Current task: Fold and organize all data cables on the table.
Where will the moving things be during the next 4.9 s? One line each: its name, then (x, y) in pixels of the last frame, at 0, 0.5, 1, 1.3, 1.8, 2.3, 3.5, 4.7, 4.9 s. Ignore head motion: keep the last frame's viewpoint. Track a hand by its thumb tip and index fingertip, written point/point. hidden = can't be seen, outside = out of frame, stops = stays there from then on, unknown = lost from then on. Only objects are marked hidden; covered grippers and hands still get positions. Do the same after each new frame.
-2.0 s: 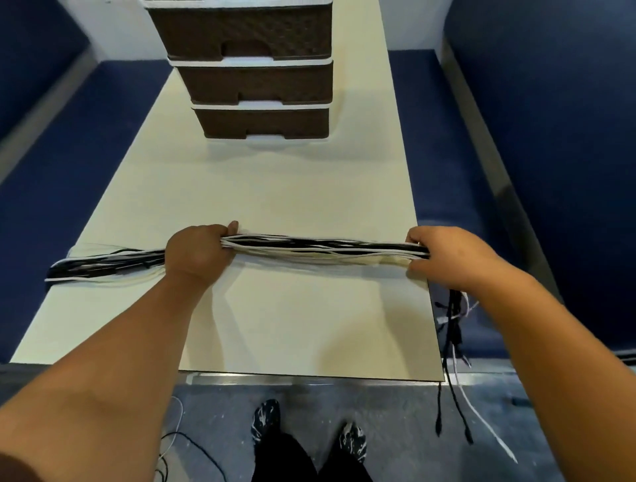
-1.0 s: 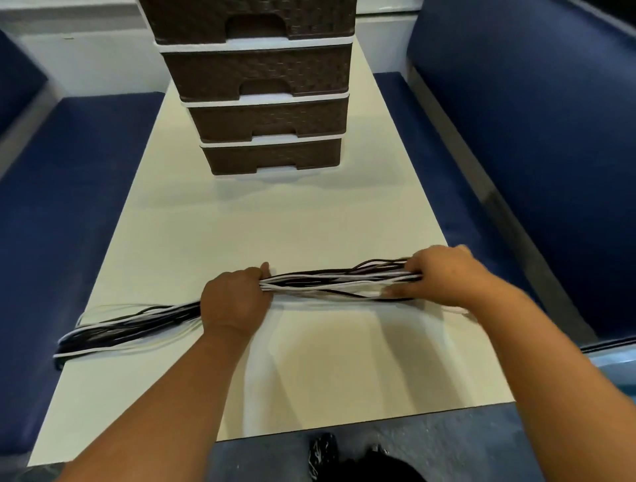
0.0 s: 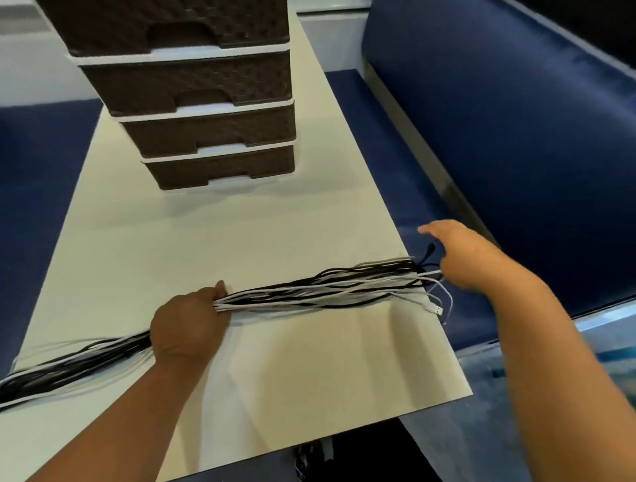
right hand: (452, 260)/(422, 228) (329, 259)/(362, 262) (429, 241)/(460, 267) (434, 244)/(462, 265) (306, 278)/(302, 279) (297, 286)/(308, 280) (307, 293)/(305, 286) (445, 291)/(446, 280) (465, 282)/(429, 257)

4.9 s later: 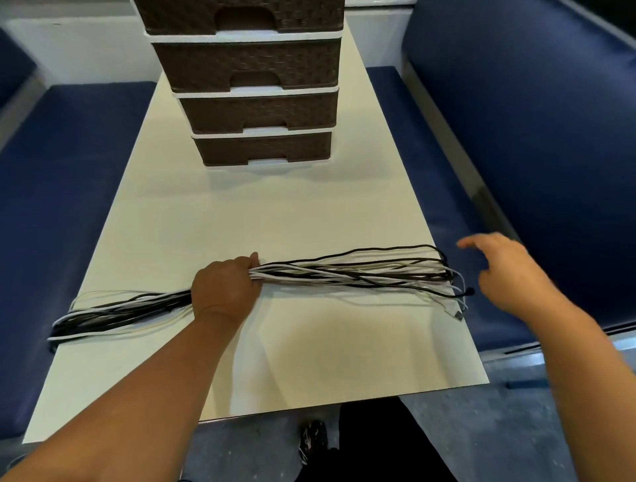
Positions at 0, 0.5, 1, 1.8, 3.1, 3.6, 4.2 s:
right hand: (493, 276)/(458, 249) (341, 254)/(339, 263) (339, 286)/(335, 271) (414, 243)/(447, 250) (463, 215)/(491, 241) (477, 232)/(515, 245) (506, 234)/(539, 236)

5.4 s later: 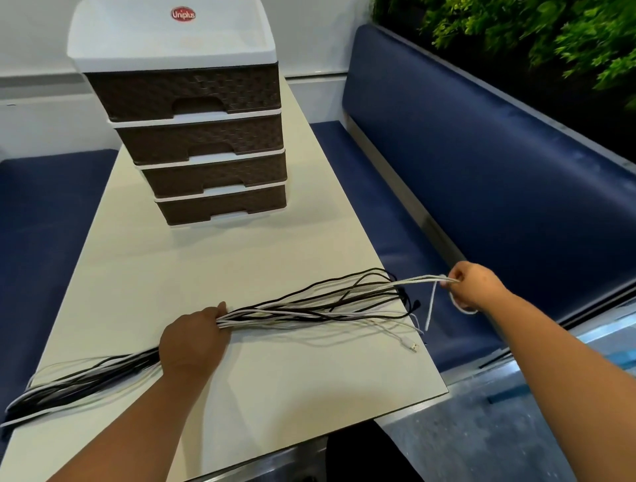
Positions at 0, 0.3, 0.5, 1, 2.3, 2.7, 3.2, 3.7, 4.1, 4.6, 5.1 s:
bundle of black and white data cables: (246, 317) (247, 317) (246, 317) (245, 315) (247, 316) (248, 317) (251, 325) (266, 320) (280, 316) (271, 319) (272, 318)
left hand: (221, 305)/(216, 318) (221, 305)/(216, 321) (221, 306)/(217, 321) (222, 304)/(219, 322) (222, 311)/(216, 331) (224, 312)/(220, 332) (277, 343)/(234, 283) (349, 289)/(342, 301) (349, 285)/(339, 297) stops
right hand: (443, 283)/(454, 286) (427, 292)/(408, 265) (306, 299)/(300, 291) (347, 299)/(361, 299) (320, 303)/(324, 294) (355, 284)/(372, 296) (366, 307)/(367, 305) (367, 302)/(375, 291) (428, 283)/(447, 292) (453, 282)/(452, 283) (466, 286)/(449, 266)

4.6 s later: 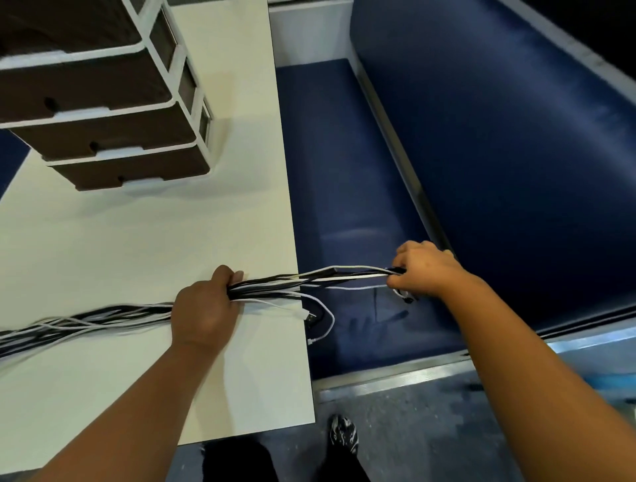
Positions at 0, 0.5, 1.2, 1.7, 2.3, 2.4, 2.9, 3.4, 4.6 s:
left hand: (236, 280)/(227, 289) (234, 279)/(226, 289) (236, 277)/(228, 289) (234, 276)/(227, 288) (236, 281)/(228, 291) (234, 285)/(229, 290) (231, 294)/(230, 288) (235, 284)/(228, 290) (236, 281)/(227, 290)
right hand: (389, 278)/(392, 279) (412, 283)/(400, 255) (345, 314)/(361, 317) (321, 318)/(326, 315) (395, 288)/(404, 291) (401, 279)/(410, 282) (428, 260)/(448, 258) (406, 272)/(388, 254) (368, 276)/(392, 270)

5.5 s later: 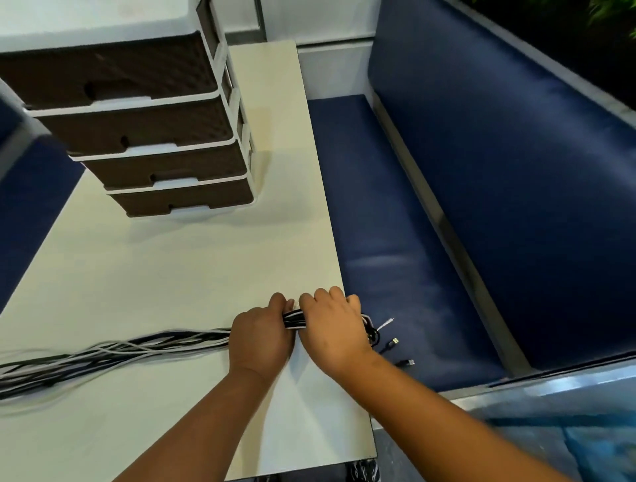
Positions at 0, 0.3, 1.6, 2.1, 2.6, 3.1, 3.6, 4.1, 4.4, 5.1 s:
bundle of black and white data cables: (177, 342) (175, 339) (171, 338) (176, 341) (168, 344) (160, 343) (112, 356) (117, 353) (121, 350) (122, 350)
left hand: (288, 309)/(278, 323) (284, 314)/(282, 311) (192, 340)/(193, 333) (173, 349)/(157, 347) (103, 347)/(94, 346) (102, 357)/(102, 349) (106, 358)/(102, 352) (106, 371)/(107, 354) (106, 374)/(109, 353) (105, 348)/(110, 324)
right hand: (312, 321)/(306, 315) (316, 330)/(312, 327) (248, 353)/(247, 295) (210, 336)/(220, 347) (222, 346)/(222, 351) (150, 356)/(166, 327) (95, 353)/(106, 360) (163, 326)/(201, 323) (186, 309)/(224, 312) (184, 302)/(217, 293)

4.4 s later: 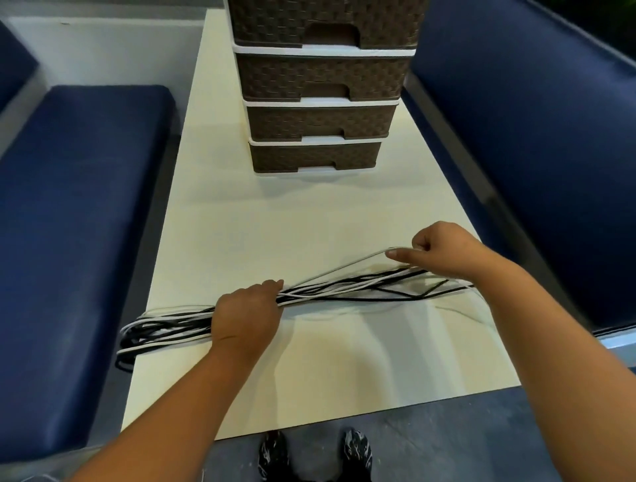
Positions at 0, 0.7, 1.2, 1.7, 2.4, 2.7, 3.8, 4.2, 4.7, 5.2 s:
bundle of black and white data cables: (303, 293) (322, 290) (328, 287) (330, 287) (335, 288) (320, 287) (317, 284) (315, 287) (315, 292) (305, 298)
left hand: (265, 320)/(269, 300) (276, 293)/(271, 272) (275, 292)/(270, 271) (275, 292)/(269, 278) (275, 293)/(271, 274) (276, 291)/(271, 276) (272, 292)/(272, 271) (271, 292)/(272, 277) (241, 333)/(229, 315) (196, 316)/(187, 317)
right hand: (388, 253)/(435, 255) (417, 241)/(444, 235) (456, 223)/(487, 228) (494, 215)/(511, 227) (541, 206)/(579, 213) (534, 264)/(508, 252) (504, 252)/(485, 223) (312, 308)/(304, 294) (299, 294)/(312, 300) (308, 306)/(302, 294)

